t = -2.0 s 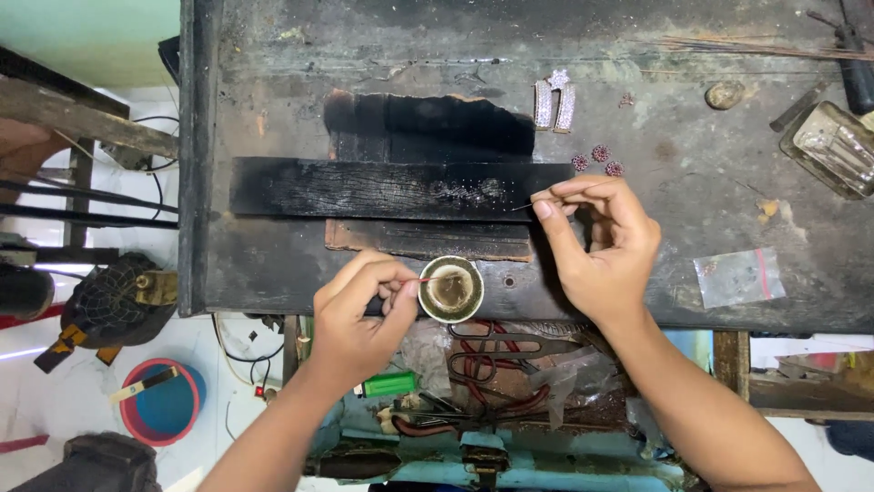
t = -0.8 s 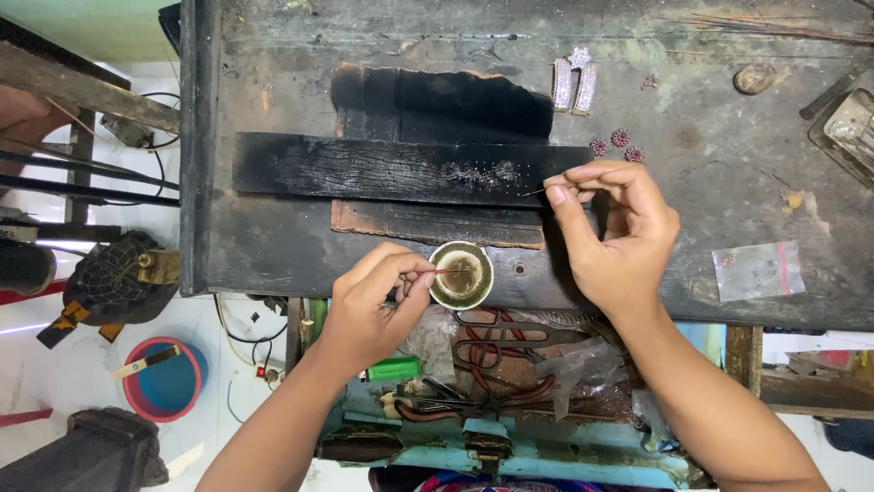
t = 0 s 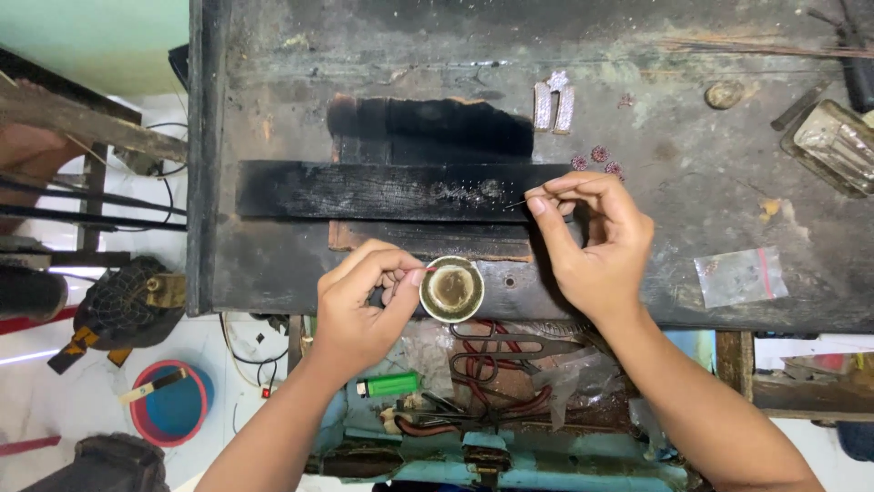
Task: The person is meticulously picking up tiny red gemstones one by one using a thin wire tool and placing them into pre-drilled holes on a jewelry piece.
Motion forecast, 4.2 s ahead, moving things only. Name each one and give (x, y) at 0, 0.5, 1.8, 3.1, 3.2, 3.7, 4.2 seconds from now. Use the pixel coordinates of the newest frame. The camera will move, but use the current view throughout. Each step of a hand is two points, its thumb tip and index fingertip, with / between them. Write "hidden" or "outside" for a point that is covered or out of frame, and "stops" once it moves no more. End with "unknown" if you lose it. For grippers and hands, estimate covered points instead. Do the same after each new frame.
thin red-handled pick: (434, 268) (459, 210) stops
left hand: (416, 265)/(421, 268) (440, 213)/(444, 213) (445, 214)/(450, 211) stops

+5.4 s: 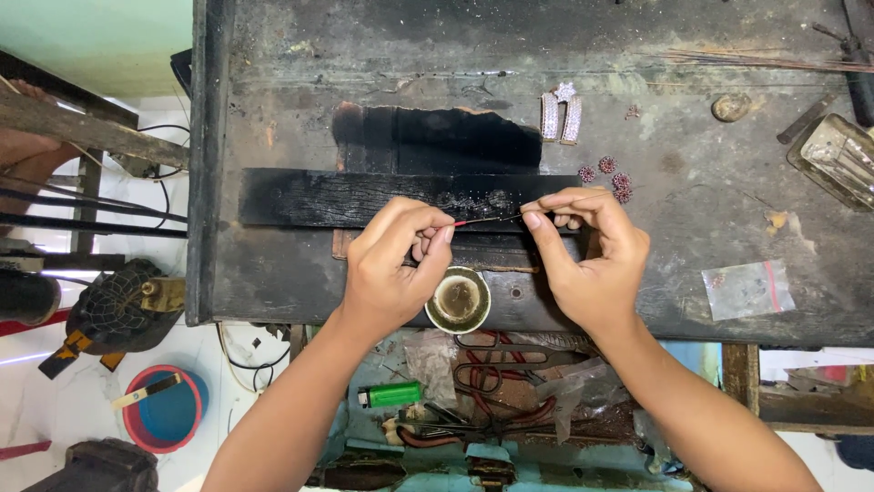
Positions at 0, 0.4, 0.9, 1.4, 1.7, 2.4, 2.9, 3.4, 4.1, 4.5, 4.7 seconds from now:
thin red-handled pick: (468, 221) (431, 285) (435, 301) (436, 302) (438, 302) (437, 300) (461, 234) (471, 222) stops
left hand: (446, 224)/(451, 221) (415, 280)/(421, 285) (413, 298)/(422, 306) (417, 298)/(424, 303) (418, 298)/(426, 303) (418, 297)/(424, 302) (439, 237)/(443, 237) (448, 227)/(452, 224) stops

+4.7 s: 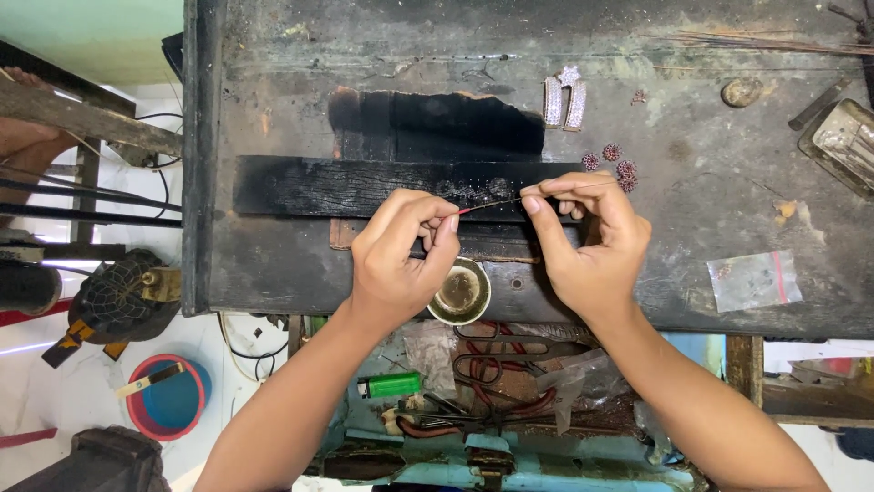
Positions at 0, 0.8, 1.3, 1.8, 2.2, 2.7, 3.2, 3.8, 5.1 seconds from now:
thin red-handled pick: (472, 208) (473, 208) (472, 209) (472, 208) (472, 208) (472, 209) (469, 210) (436, 279) (443, 281)
left hand: (450, 212)/(455, 212) (451, 215)/(456, 212) (450, 214)/(455, 210) (450, 214)/(455, 213) (450, 213)/(455, 213) (449, 215)/(454, 212) (446, 214)/(451, 211) (419, 273)/(423, 283) (422, 276)/(427, 284)

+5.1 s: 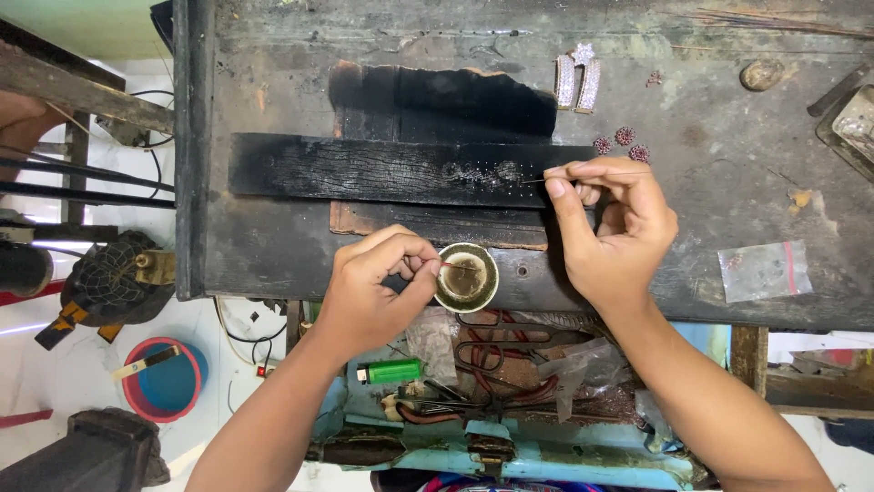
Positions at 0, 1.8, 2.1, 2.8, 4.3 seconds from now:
thin red-handled pick: (453, 265) (495, 183) stops
left hand: (432, 260)/(438, 268) (468, 184)/(473, 184) stops

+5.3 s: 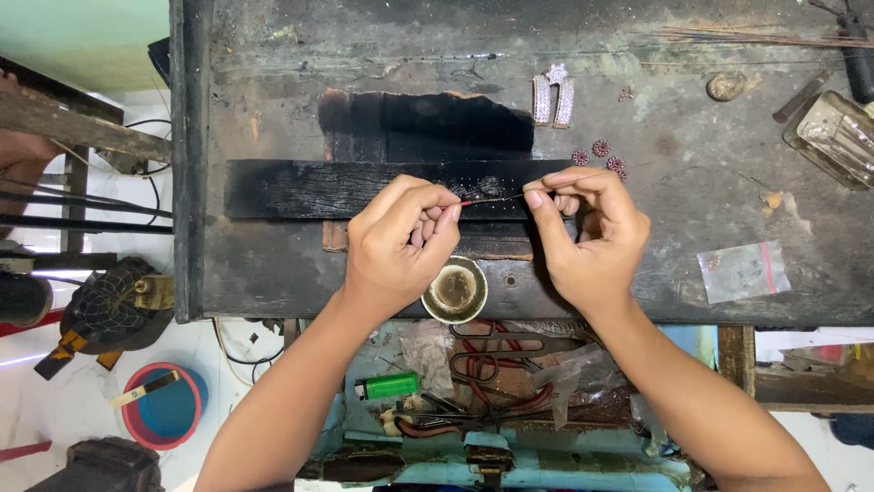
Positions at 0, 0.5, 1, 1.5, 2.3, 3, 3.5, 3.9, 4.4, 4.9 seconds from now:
thin red-handled pick: (474, 201) (475, 201) (473, 201) (473, 202) (468, 202) (436, 290) (439, 290) (437, 290) (451, 252) (484, 203)
left hand: (450, 203)/(455, 202) (450, 203)/(455, 203) (450, 203)/(454, 202) (449, 203)/(454, 202) (445, 207)/(450, 208) (418, 288)/(423, 295) (420, 288)/(425, 293) (421, 289)/(426, 294) (434, 251)/(436, 259) (458, 204)/(465, 206)

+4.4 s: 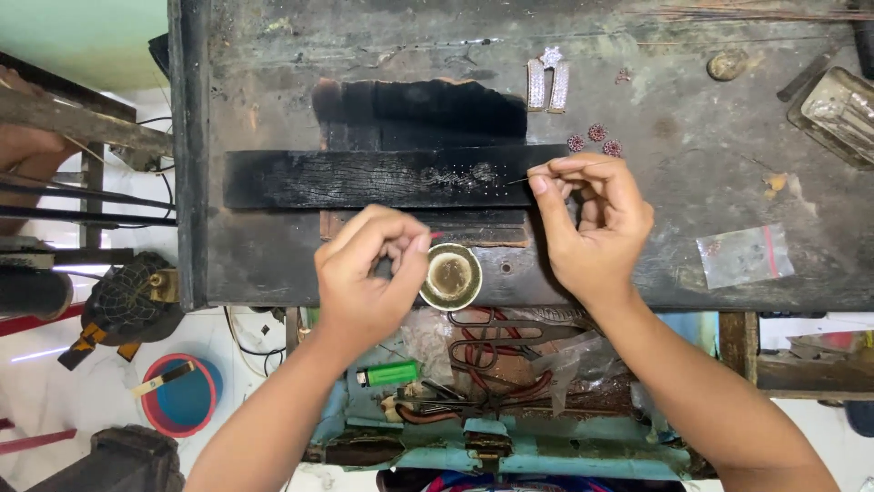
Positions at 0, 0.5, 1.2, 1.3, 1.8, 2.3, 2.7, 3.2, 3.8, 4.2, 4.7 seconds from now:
thin red-handled pick: (442, 234) (474, 184) stops
left hand: (425, 233)/(428, 240) (449, 186)/(455, 187) stops

